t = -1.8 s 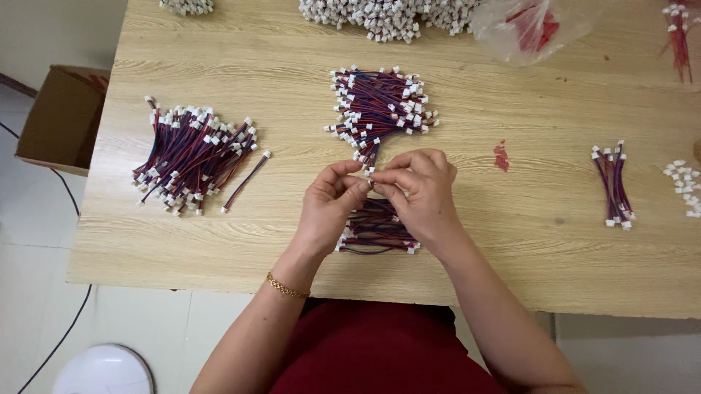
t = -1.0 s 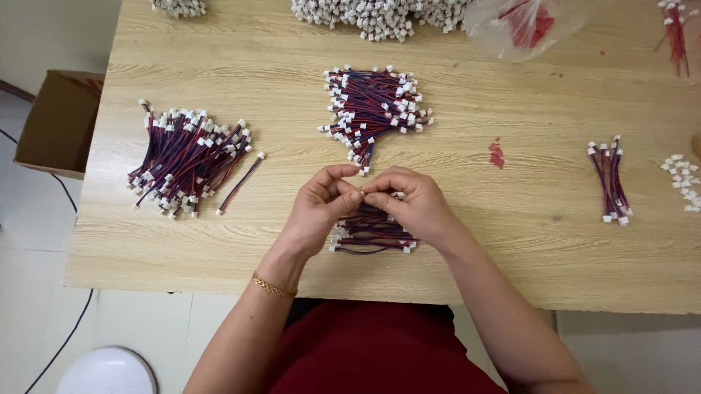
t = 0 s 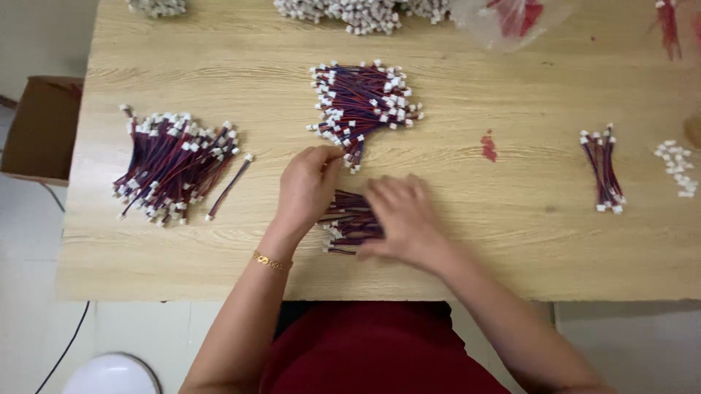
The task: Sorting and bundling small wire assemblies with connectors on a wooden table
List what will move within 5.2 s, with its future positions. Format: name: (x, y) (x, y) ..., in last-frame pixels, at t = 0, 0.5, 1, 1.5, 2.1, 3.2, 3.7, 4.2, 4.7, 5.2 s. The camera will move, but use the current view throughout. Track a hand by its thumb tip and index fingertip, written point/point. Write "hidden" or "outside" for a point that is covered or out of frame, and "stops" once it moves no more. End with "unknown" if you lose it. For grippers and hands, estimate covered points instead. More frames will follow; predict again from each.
bunch of red and blue wires with white connectors: (354, 221) (416, 225) (571, 169) (578, 175) stops
red and blue wire with white connectors: hidden hidden hidden hidden hidden (346, 51) (381, 188) (389, 194) (384, 206) (357, 199)
left hand: (340, 162)/(342, 154) (340, 189)/(338, 176) (344, 190)/(345, 180) (344, 191)/(346, 179) (327, 87)/(335, 76) (331, 73)/(338, 66) (354, 212)/(358, 201) (360, 211)/(363, 202) (355, 210)/(358, 201) (341, 204)/(344, 196)
right hand: (353, 257)/(360, 192) (432, 237)/(435, 219) (572, 189)/(585, 179) (485, 152)/(508, 130) (464, 184)/(459, 167) (500, 201)/(490, 183) (488, 208)/(480, 203) (451, 202)/(457, 200) (416, 216)/(416, 201) (358, 213)/(356, 202)

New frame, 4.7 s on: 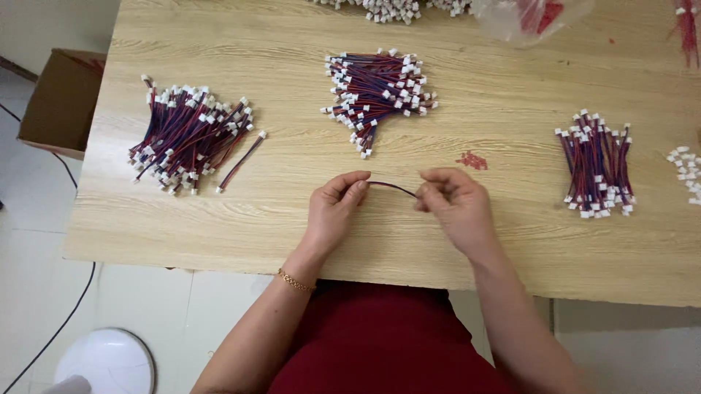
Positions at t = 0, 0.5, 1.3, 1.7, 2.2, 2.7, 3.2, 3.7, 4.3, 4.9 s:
red and blue wire with white connectors: (391, 185) (364, 177) (355, 191) (363, 189) (353, 188) (380, 202) stops
red and blue wire with white connectors: hidden hidden hidden hidden hidden hidden hidden (379, 32) (368, 161) (364, 177)
left hand: (363, 183)/(366, 175) (349, 177)/(353, 169) (346, 191)/(344, 174) (352, 190)/(349, 167) (335, 178)/(341, 168) (336, 64)/(338, 49) (348, 54)/(347, 55) (346, 32)/(346, 30) (345, 175)/(345, 165) (348, 180)/(352, 172)
right hand: (423, 190)/(424, 175) (366, 182)/(364, 172) (346, 196)/(345, 189) (358, 193)/(354, 185) (359, 194)/(347, 187) (495, 177)/(492, 164) (493, 172)/(496, 158) (469, 164)/(467, 155) (440, 161)/(444, 161) (362, 185)/(360, 178)

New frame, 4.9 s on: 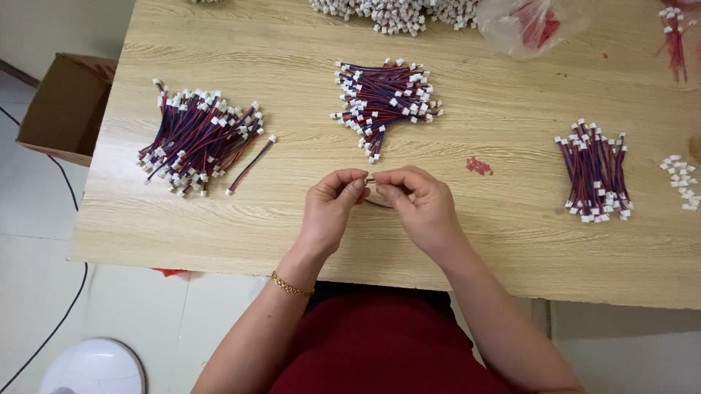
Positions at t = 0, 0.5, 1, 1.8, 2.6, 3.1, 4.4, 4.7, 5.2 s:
red and blue wire with white connectors: (372, 181) (371, 188) (369, 194) (373, 185) (385, 205) stops
red and blue wire with white connectors: hidden hidden hidden hidden (375, 80) (348, 112) (376, 177) (376, 180) (379, 183)
left hand: (360, 181)/(364, 174) (366, 190)/(360, 173) (367, 192)/(364, 174) (366, 181)/(370, 162) (365, 76)/(364, 71) (336, 113)/(337, 110) (364, 176)/(357, 161) (368, 178)/(363, 162) (369, 178)/(363, 162)
right hand: (378, 184)/(376, 177) (370, 190)/(371, 185) (364, 195)/(368, 190) (380, 188)/(373, 184) (482, 171)/(479, 159) (460, 171)/(463, 166) (375, 175)/(374, 169) (373, 181)/(373, 176) (375, 180)/(376, 175)

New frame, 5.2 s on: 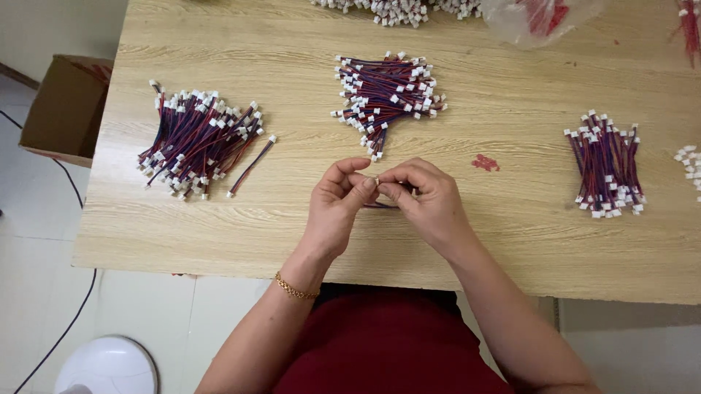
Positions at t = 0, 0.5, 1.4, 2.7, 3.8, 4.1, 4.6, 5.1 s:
left hand: (372, 180)/(366, 163) (368, 184)/(365, 169) (345, 107)/(346, 99) (340, 110)/(342, 95) (349, 170)/(351, 163) (352, 171)/(355, 164) (355, 174)/(358, 167) (364, 175)/(368, 168)
right hand: (378, 183)/(379, 177) (373, 190)/(372, 185) (404, 181)/(394, 171) (483, 174)/(480, 161) (486, 180)/(475, 165) (479, 175)/(474, 166) (458, 169)/(464, 167) (406, 180)/(404, 169)

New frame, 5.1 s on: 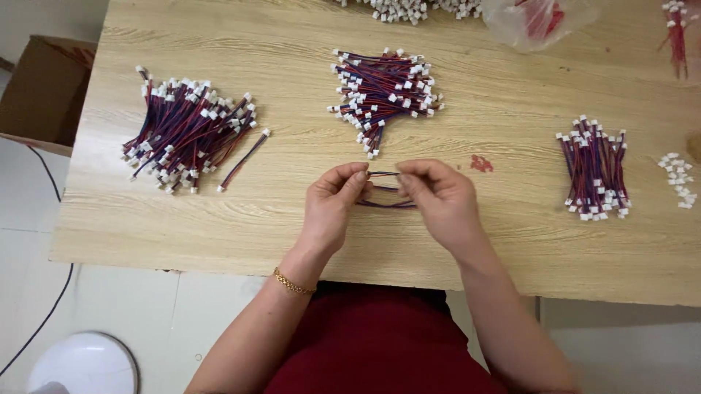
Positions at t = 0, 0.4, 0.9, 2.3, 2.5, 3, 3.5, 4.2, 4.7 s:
red and blue wire with white connectors: (383, 173) (380, 176) (374, 182) (376, 192) (374, 198) (370, 197) (377, 201) stops
left hand: (361, 174)/(364, 167) (365, 178)/(361, 164) (368, 181)/(365, 166) (367, 190)/(362, 166) (369, 195)/(369, 178) (338, 88)/(343, 80) (353, 67)/(355, 68) (350, 59)/(353, 53) (351, 75)/(352, 70)
right hand: (404, 180)/(402, 169) (387, 177)/(383, 171) (376, 184)/(374, 177) (376, 194)/(372, 183) (377, 199)/(371, 188) (391, 203)/(379, 194) (470, 169)/(472, 168) (451, 180)/(458, 178) (457, 174)/(459, 168)

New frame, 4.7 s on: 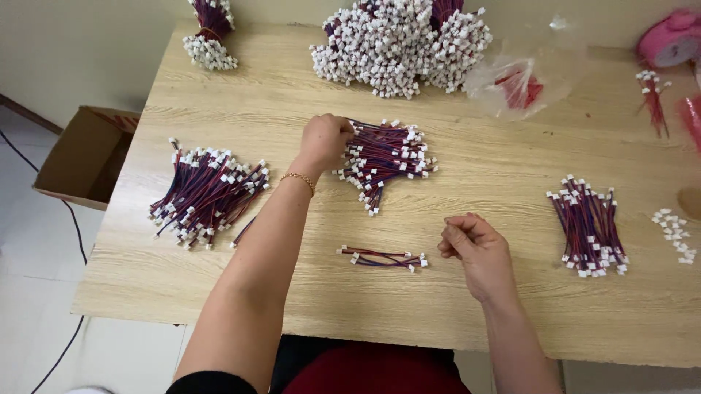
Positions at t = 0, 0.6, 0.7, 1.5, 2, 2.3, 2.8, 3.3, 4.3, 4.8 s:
red and blue wire with white connectors: (369, 127) (379, 199) (374, 210) (379, 231) (372, 236) (366, 237) (392, 241) (392, 241) (392, 241) hidden
red and blue wire with white connectors: hidden hidden hidden hidden hidden hidden hidden (354, 94) (384, 243) (376, 244)
left hand: (351, 139)/(353, 135) (353, 201)/(354, 191) (356, 213)/(357, 203) (373, 236)/(370, 216) (363, 241)/(360, 218) (359, 244)/(365, 228) (342, 118)/(345, 108) (334, 102)/(337, 104) (348, 244)/(352, 236) (356, 241)/(357, 226)
right hand: (447, 228)/(449, 222) (388, 227)/(393, 213) (380, 227)/(382, 218) (374, 239)/(377, 232) (369, 246)/(366, 234) (369, 244)/(363, 236) (457, 218)/(454, 207) (481, 227)/(472, 215) (454, 232)/(458, 235) (395, 252)/(390, 241)

